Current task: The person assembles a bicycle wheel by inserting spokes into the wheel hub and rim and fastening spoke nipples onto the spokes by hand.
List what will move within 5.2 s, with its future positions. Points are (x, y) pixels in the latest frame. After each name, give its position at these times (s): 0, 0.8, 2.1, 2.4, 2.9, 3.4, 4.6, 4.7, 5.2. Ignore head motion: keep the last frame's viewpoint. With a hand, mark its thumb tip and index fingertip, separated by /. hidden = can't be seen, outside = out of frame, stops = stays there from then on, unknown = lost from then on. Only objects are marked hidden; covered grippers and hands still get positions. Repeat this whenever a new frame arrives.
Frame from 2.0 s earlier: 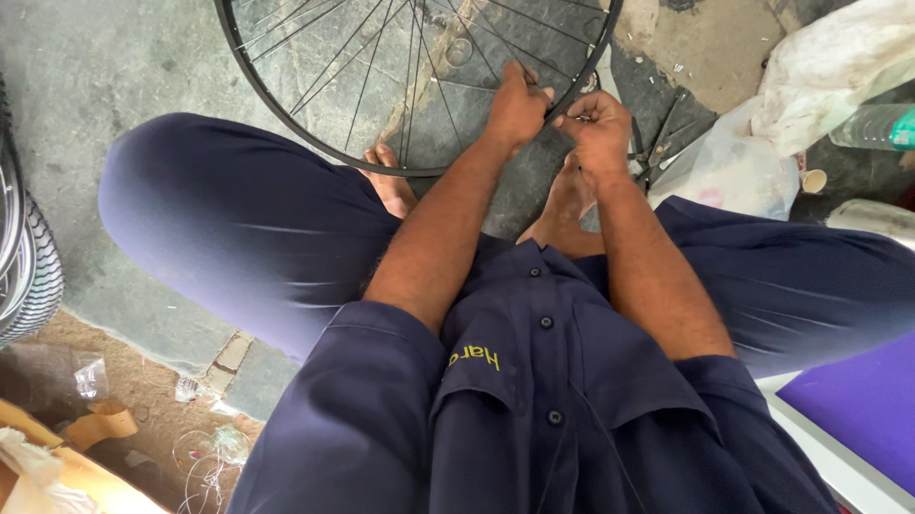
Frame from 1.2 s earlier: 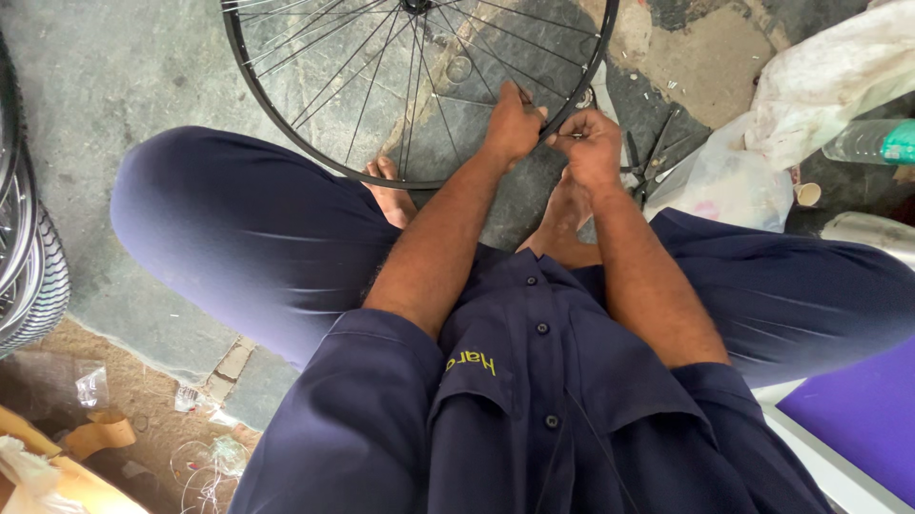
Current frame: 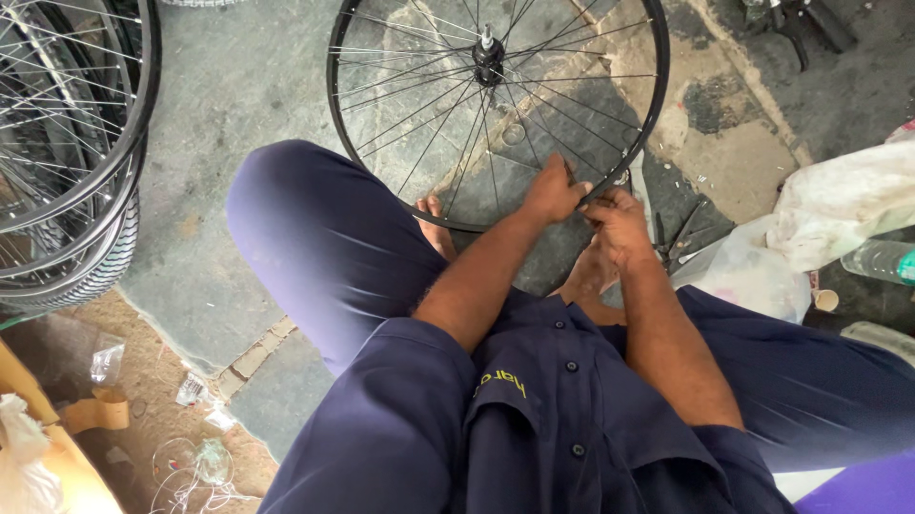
black spoked bicycle wheel: (489, 66) (492, 70) (534, 56) (518, 42) (500, 28) (498, 34) (498, 49) (498, 49) (488, 46)
handful of small metal spoke nipples: (600, 208) (599, 217) hidden (612, 197) (598, 189) (598, 187) hidden hidden (610, 184)
left hand: (586, 187)/(567, 167) (582, 194)/(565, 177) (553, 33)/(549, 32) outside (515, 82)/(501, 64) (475, 111)/(474, 90) (502, 136)/(487, 104) (529, 155)/(510, 138) (569, 181)/(550, 176)
right hand: (585, 207)/(589, 194) (583, 215)/(586, 201) (608, 185)/(600, 207) (623, 164)/(620, 182) (602, 155)/(602, 165) (603, 156)/(602, 169) (596, 164)/(600, 175) (598, 162)/(603, 175) (612, 161)/(615, 164)

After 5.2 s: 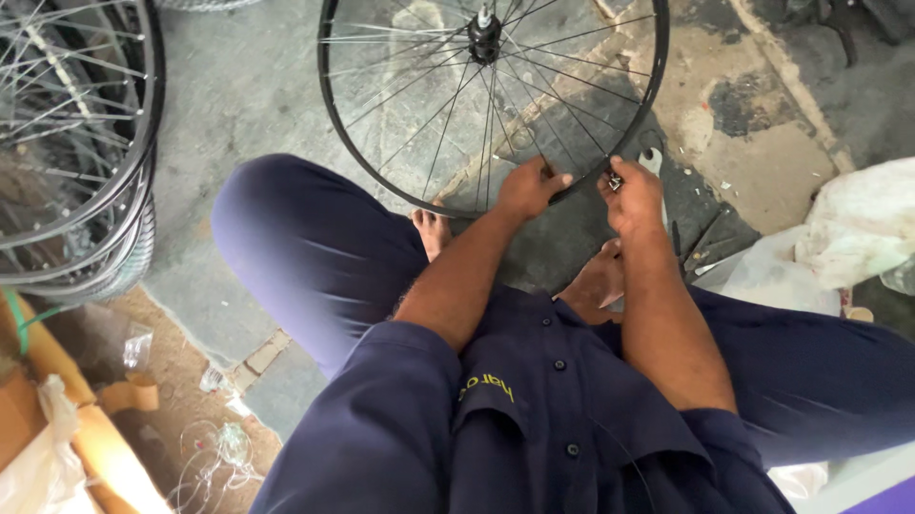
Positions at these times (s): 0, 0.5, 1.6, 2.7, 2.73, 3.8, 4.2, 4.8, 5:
black spoked bicycle wheel: (486, 40) (493, 46) (482, 67) (486, 65) (486, 67) (485, 58) (482, 34) stops
handful of small metal spoke nipples: (613, 181) (615, 216) (609, 201) (618, 183) (619, 183) (602, 192) stops
left hand: (569, 178)/(551, 173) (597, 160)/(583, 166) (591, 147)/(577, 158) (593, 146)/(579, 158) (593, 146)/(579, 158) (575, 177)/(584, 157) stops
right hand: (615, 158)/(618, 160) (617, 191)/(614, 193) (608, 180)/(608, 179) (598, 181)/(601, 176) (599, 182)/(602, 177) (589, 185)/(590, 180) stops

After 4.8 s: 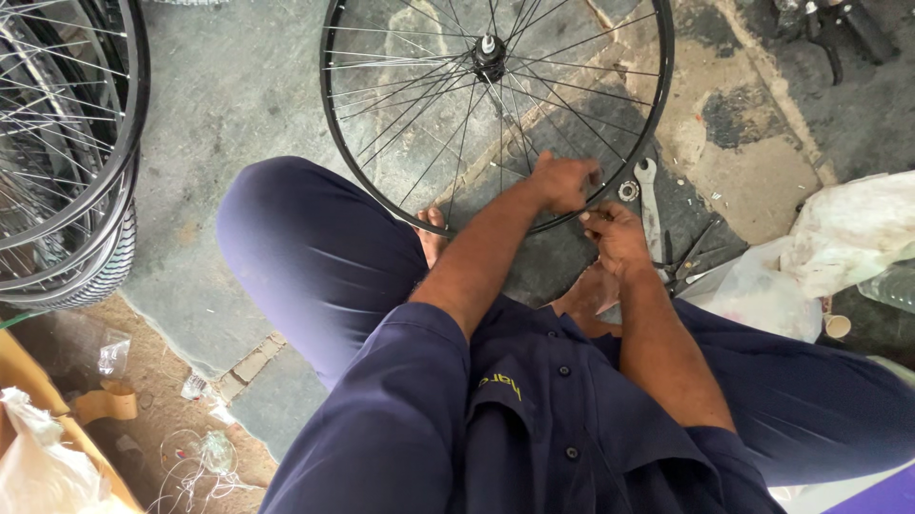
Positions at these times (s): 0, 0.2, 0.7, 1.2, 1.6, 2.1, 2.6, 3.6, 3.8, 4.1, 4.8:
black spoked bicycle wheel: (490, 60) (490, 57) (493, 70) (470, 139) (469, 147) (479, 110) (484, 104) (479, 105) (493, 100) (500, 95) (499, 93)
handful of small metal spoke nipples: (599, 220) (600, 217) (596, 227) (606, 221) (603, 215) (603, 207) (603, 209) (624, 192) (632, 210) (633, 228) (620, 228)
left hand: (581, 210)/(592, 186) (580, 206)/(594, 187) (579, 206)/(588, 196) (579, 199)/(589, 187) (577, 190)/(590, 178) (570, 173)/(574, 163) (525, 176)/(515, 172) (567, 188)/(557, 183) (590, 190)/(581, 186) (599, 188)/(592, 182) (601, 185)/(593, 178)
right hand: (583, 216)/(587, 207) (583, 215)/(587, 206) (579, 227)/(582, 219) (623, 190)/(600, 209) (622, 181)/(596, 201) (611, 173)/(597, 193) (594, 182)/(596, 191) (628, 175)/(627, 169) (632, 196)/(633, 189) (638, 202)/(629, 204) (620, 213)/(619, 207)

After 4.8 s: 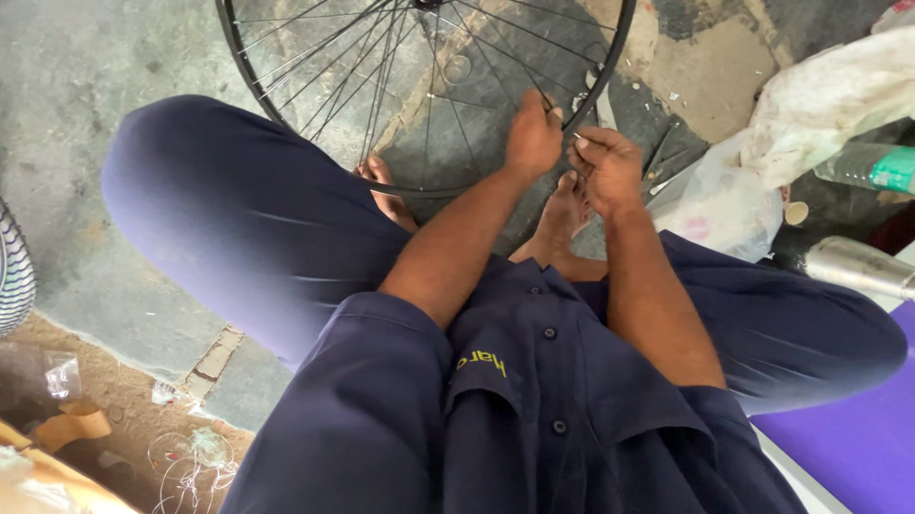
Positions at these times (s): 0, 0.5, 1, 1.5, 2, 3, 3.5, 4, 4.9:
black spoked bicycle wheel: (425, 14) (426, 19) (426, 18) outside outside outside outside outside outside
left hand: (557, 110)/(548, 104) (557, 112)/(549, 108) (557, 114)/(547, 108) (562, 118)/(547, 103) (564, 125)/(543, 111) (564, 128)/(544, 110) (569, 122)/(547, 105) outside outside
right hand: (581, 140)/(580, 134) (567, 141)/(568, 138) (568, 138)/(573, 133) (567, 140)/(564, 134) (565, 151)/(564, 143) (567, 153)/(566, 142) (596, 131)/(583, 135) (582, 116)/(583, 132) (592, 63)/(601, 75)

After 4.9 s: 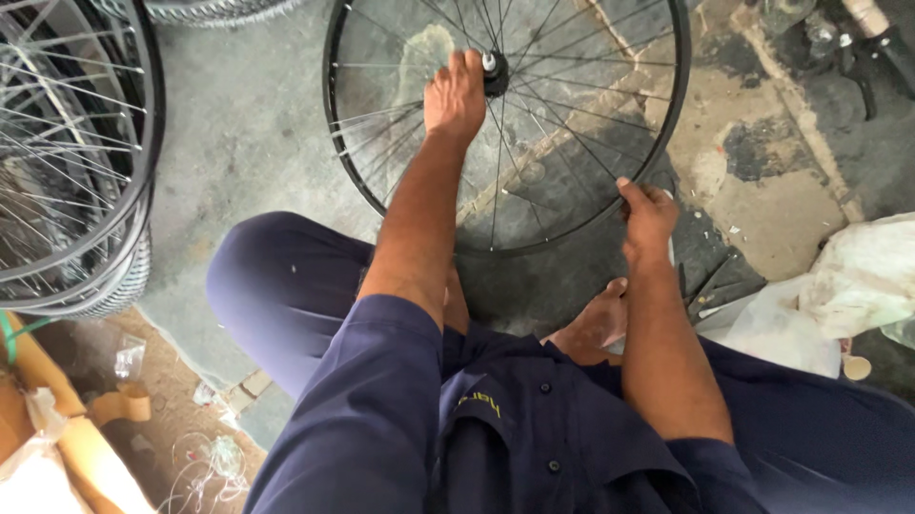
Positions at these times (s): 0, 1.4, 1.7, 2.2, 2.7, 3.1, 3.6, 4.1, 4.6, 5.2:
black spoked bicycle wheel: (495, 76) (492, 59) (491, 56) (495, 60) (493, 59) (490, 56) stops
left hand: (466, 87)/(464, 68) outside (477, 86)/(458, 76) (456, 104)/(463, 93) (487, 127)/(482, 114) (474, 134)/(466, 91) (474, 129)/(465, 89) (472, 125)/(468, 88) (468, 110)/(466, 102) (472, 129)/(468, 120)
right hand: (621, 184)/(628, 196) (616, 177)/(619, 189) (614, 169)/(615, 175) (613, 168)/(616, 176) (610, 170)/(612, 175) (609, 169)/(612, 176) (609, 167)/(612, 174) (607, 170)/(610, 176) (599, 175)/(606, 178) (597, 172)/(602, 182)

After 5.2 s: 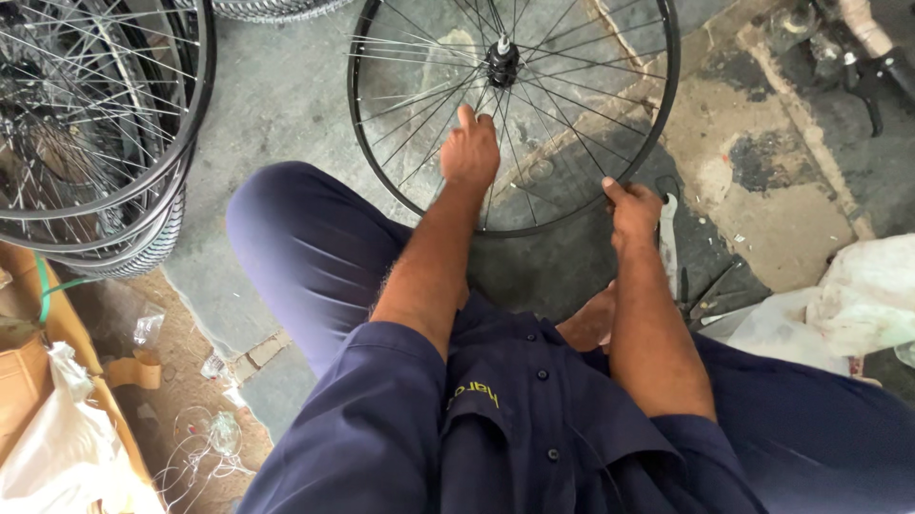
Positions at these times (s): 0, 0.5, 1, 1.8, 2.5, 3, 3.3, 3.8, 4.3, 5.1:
black spoked bicycle wheel: (503, 64) (505, 69) (490, 65) (494, 71) (491, 78) (492, 81) (492, 81) (493, 81) (505, 61) (504, 52)
handful of small metal spoke nipples: hidden hidden (620, 211) (611, 215) (611, 207) (616, 202) (616, 205) (615, 205) (608, 212) (598, 213)
left hand: (487, 134)/(483, 125) (555, 208)/(542, 200) (572, 188)/(558, 184) (587, 170)/(572, 170) (588, 168)/(574, 168) (588, 167)/(573, 168) (586, 167)/(573, 169) (587, 170)/(573, 172) (586, 200)/(592, 181) (579, 202)/(589, 179)
right hand: (607, 183)/(611, 194) (606, 182)/(611, 190) (622, 204)/(620, 195) (611, 204)/(613, 199) (600, 195)/(602, 191) (597, 195)/(602, 189) (595, 197)/(601, 190) (596, 198)/(604, 193) (590, 207)/(593, 203) (580, 209)/(585, 203)

